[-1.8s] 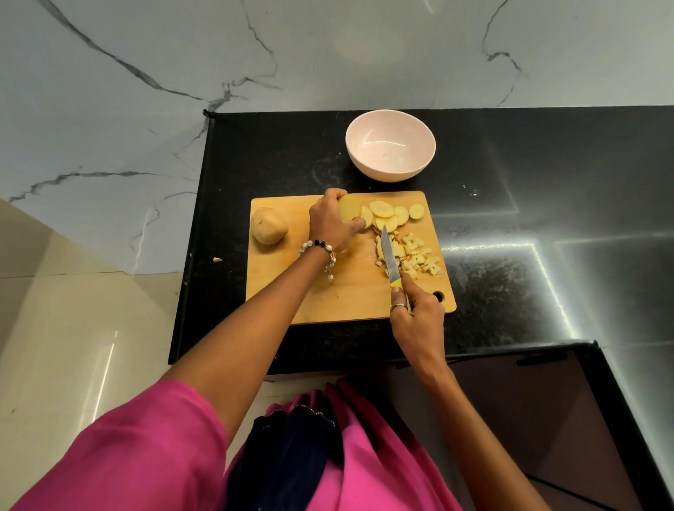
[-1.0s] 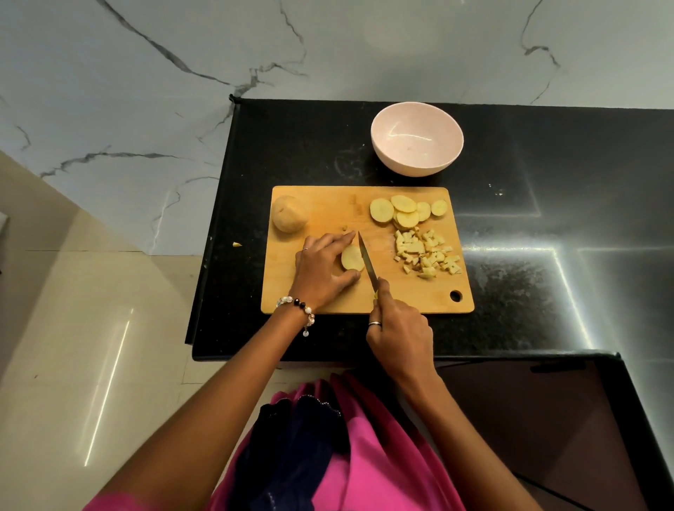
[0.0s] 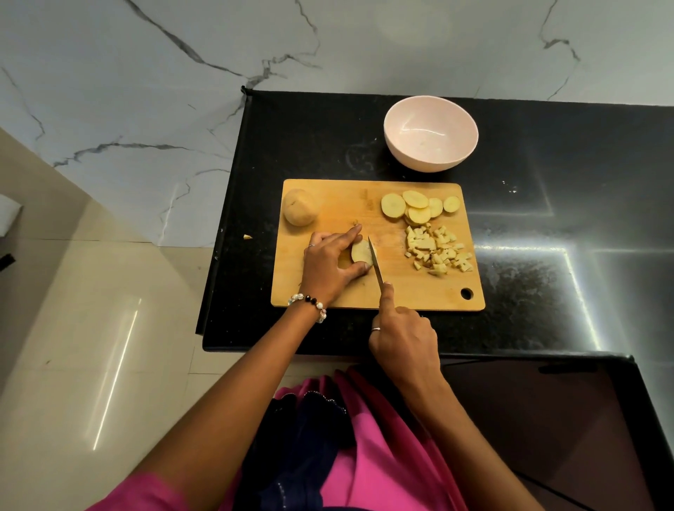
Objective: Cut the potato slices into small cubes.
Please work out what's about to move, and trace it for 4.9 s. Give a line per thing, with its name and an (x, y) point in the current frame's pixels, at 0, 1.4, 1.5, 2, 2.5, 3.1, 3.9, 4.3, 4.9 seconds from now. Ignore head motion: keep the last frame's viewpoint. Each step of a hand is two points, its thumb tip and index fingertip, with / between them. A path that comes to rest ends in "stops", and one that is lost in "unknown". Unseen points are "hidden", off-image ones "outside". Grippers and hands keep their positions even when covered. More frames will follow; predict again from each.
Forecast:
small knife with yellow handle: (379, 277) (367, 256) (369, 262) (372, 271) (363, 261) (366, 268) (367, 288) (393, 263) (384, 264)
left hand: (369, 264)/(358, 222) (363, 262)/(350, 215) (364, 262)/(349, 215) (362, 264)/(347, 214) (362, 259)/(346, 217) (351, 254)/(345, 233) (353, 254)/(346, 237) (379, 254)/(341, 238) (373, 260)/(367, 228)
right hand: (383, 311)/(389, 267) (373, 287)/(378, 245) (370, 298)/(379, 254) (375, 301)/(384, 259) (369, 302)/(375, 256) (369, 301)/(376, 260) (370, 322)/(377, 278) (395, 294)/(402, 254) (388, 293)/(395, 257)

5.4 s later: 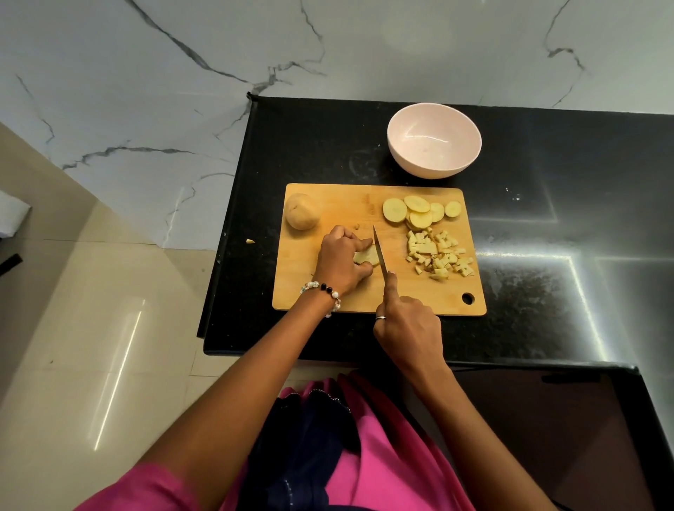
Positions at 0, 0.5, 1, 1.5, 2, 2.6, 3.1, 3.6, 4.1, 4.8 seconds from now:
small knife with yellow handle: (383, 267) (385, 279) (386, 270) (376, 260) (402, 268) (372, 263) (395, 267) (376, 272) (368, 266) (391, 267)
left hand: (370, 262)/(367, 236) (370, 262)/(365, 235) (371, 264)/(363, 234) (372, 261)/(364, 235) (370, 262)/(362, 235) (367, 258)/(361, 234) (366, 260)/(359, 234) (366, 261)/(358, 233) (364, 259)/(358, 236) (357, 260)/(347, 235)
right hand: (385, 298)/(393, 257) (389, 347)/(396, 303) (388, 299)/(396, 261) (378, 294)/(386, 252) (404, 296)/(415, 257) (375, 296)/(382, 255) (395, 296)/(405, 257) (380, 297)/(386, 263) (371, 305)/(378, 262) (394, 292)/(402, 259)

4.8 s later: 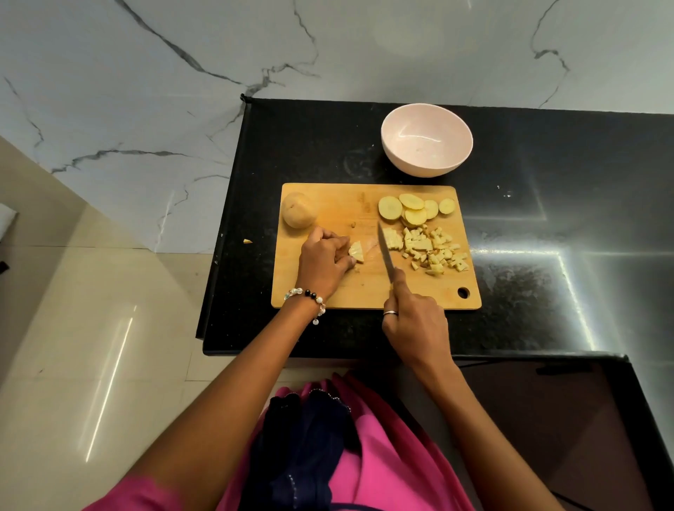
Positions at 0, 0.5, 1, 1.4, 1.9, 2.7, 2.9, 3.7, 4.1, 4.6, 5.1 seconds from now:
small knife with yellow handle: (389, 263) (362, 262) (373, 270) (389, 262) (360, 266) (353, 282) (368, 271) (400, 269) (432, 255) (434, 242) (374, 259)
stack of round potato slices: (390, 208) (390, 208) (390, 208) (390, 208) (390, 208) (390, 208) (390, 208) (390, 208) (390, 208) (387, 205) (333, 218)
left hand: (354, 258)/(345, 233) (356, 255)/(349, 239) (356, 255)/(348, 239) (355, 257)/(347, 239) (353, 255)/(345, 244) (335, 246)/(335, 237) (329, 240)/(332, 234) (335, 244)/(336, 239) (374, 212)/(368, 197) (402, 215)/(382, 189) (345, 227)/(329, 201)
right hand: (392, 288)/(399, 256) (367, 295)/(372, 254) (376, 308)/(382, 267) (392, 286)/(400, 253) (365, 300)/(371, 259) (358, 312)/(363, 271) (371, 301)/(377, 261) (408, 297)/(414, 263) (437, 281)/(443, 255) (438, 266)/(444, 243) (382, 282)/(384, 252)

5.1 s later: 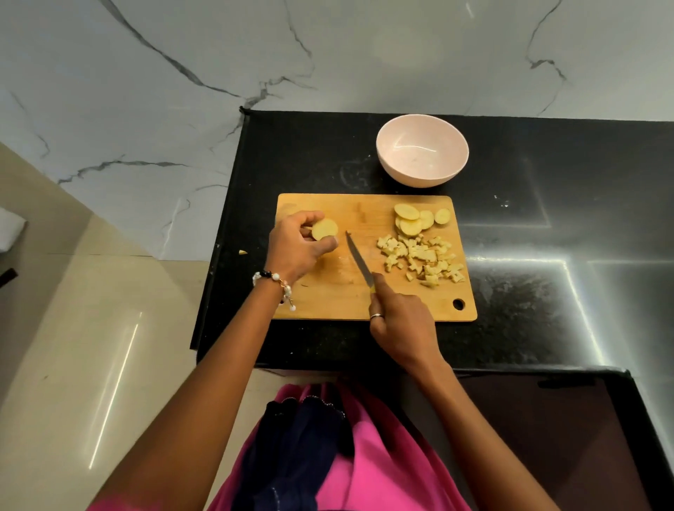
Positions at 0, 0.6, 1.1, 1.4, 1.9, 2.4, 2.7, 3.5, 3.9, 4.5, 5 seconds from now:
small knife with yellow handle: (365, 271) (380, 272) (372, 278) (367, 273) (365, 284) (375, 273) (375, 281) (363, 273) (362, 279) (356, 266) (363, 298)
stack of round potato slices: (324, 230) (340, 256) (348, 257) stops
left hand: (336, 239)/(321, 212) (353, 269)/(334, 230) (360, 271)/(341, 227) (354, 268)/(333, 218) (354, 266)/(330, 219) (354, 265)/(332, 220) stops
right hand: (373, 294)/(375, 264) (386, 299)/(392, 267) (378, 303)/(384, 269) (372, 305)/(377, 265) (371, 322)/(374, 278) (377, 307)/(386, 265) (379, 308)/(386, 272) (368, 306)/(374, 267) (366, 316)/(370, 272) (361, 296)/(365, 256) (367, 335)/(372, 291)

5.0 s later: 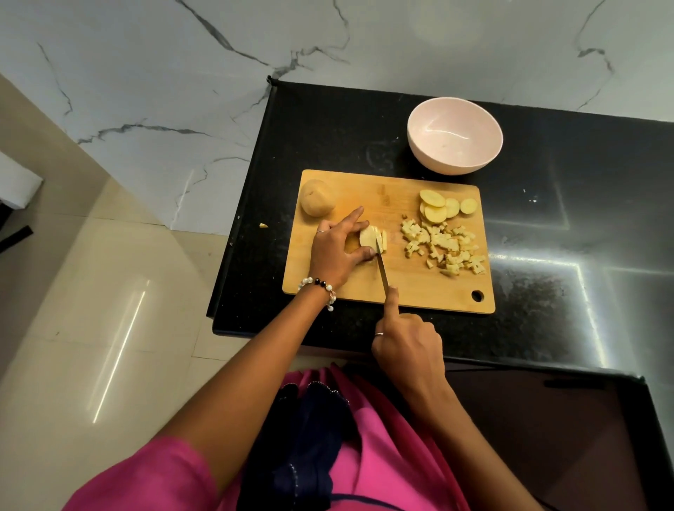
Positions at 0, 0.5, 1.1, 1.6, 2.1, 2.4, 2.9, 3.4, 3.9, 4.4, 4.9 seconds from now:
small knife with yellow handle: (384, 280) (378, 246) (374, 239) (380, 260) (370, 239) (376, 278) (372, 252) (373, 274) (408, 248) (403, 255) (396, 251)
left hand: (375, 248)/(358, 204) (370, 248)/(355, 201) (369, 247)/(355, 204) (369, 248)/(355, 202) (364, 242)/(352, 205) (365, 242)/(351, 205) (362, 240)/(348, 205) (364, 240)/(350, 206) (392, 240)/(357, 224) (374, 242)/(371, 213) (381, 242)/(364, 211)
right hand: (385, 317)/(394, 274) (380, 276)/(387, 237) (379, 270)/(384, 232) (378, 291)/(392, 251) (375, 267)/(381, 230) (380, 318)/(386, 271) (373, 284)/(382, 242) (376, 314)/(383, 266) (408, 277)/(417, 241) (407, 280)/(413, 247) (400, 276)/(405, 242)

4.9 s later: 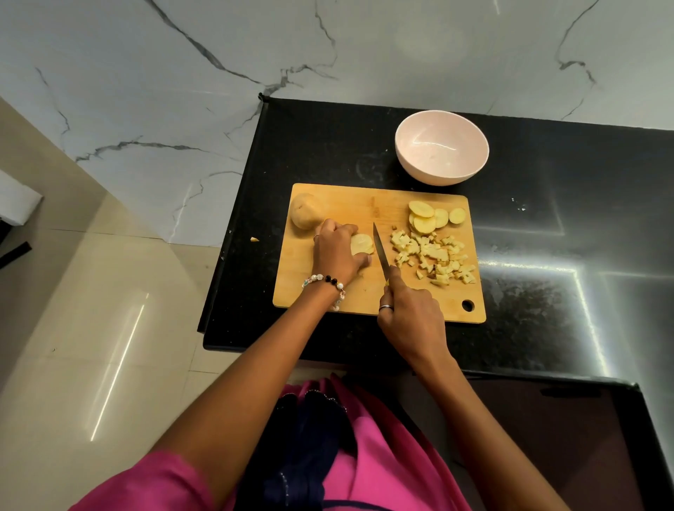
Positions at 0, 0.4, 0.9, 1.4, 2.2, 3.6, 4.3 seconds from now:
small knife with yellow handle: (384, 263) (387, 259) (385, 257) (372, 252) (382, 261) (369, 263) (368, 274)
right hand: (388, 288)/(393, 254) (389, 289)/(398, 250) (387, 285)/(394, 248) (376, 286)/(382, 245) (385, 289)/(394, 252) (372, 289)/(379, 253) (369, 309)/(376, 266)

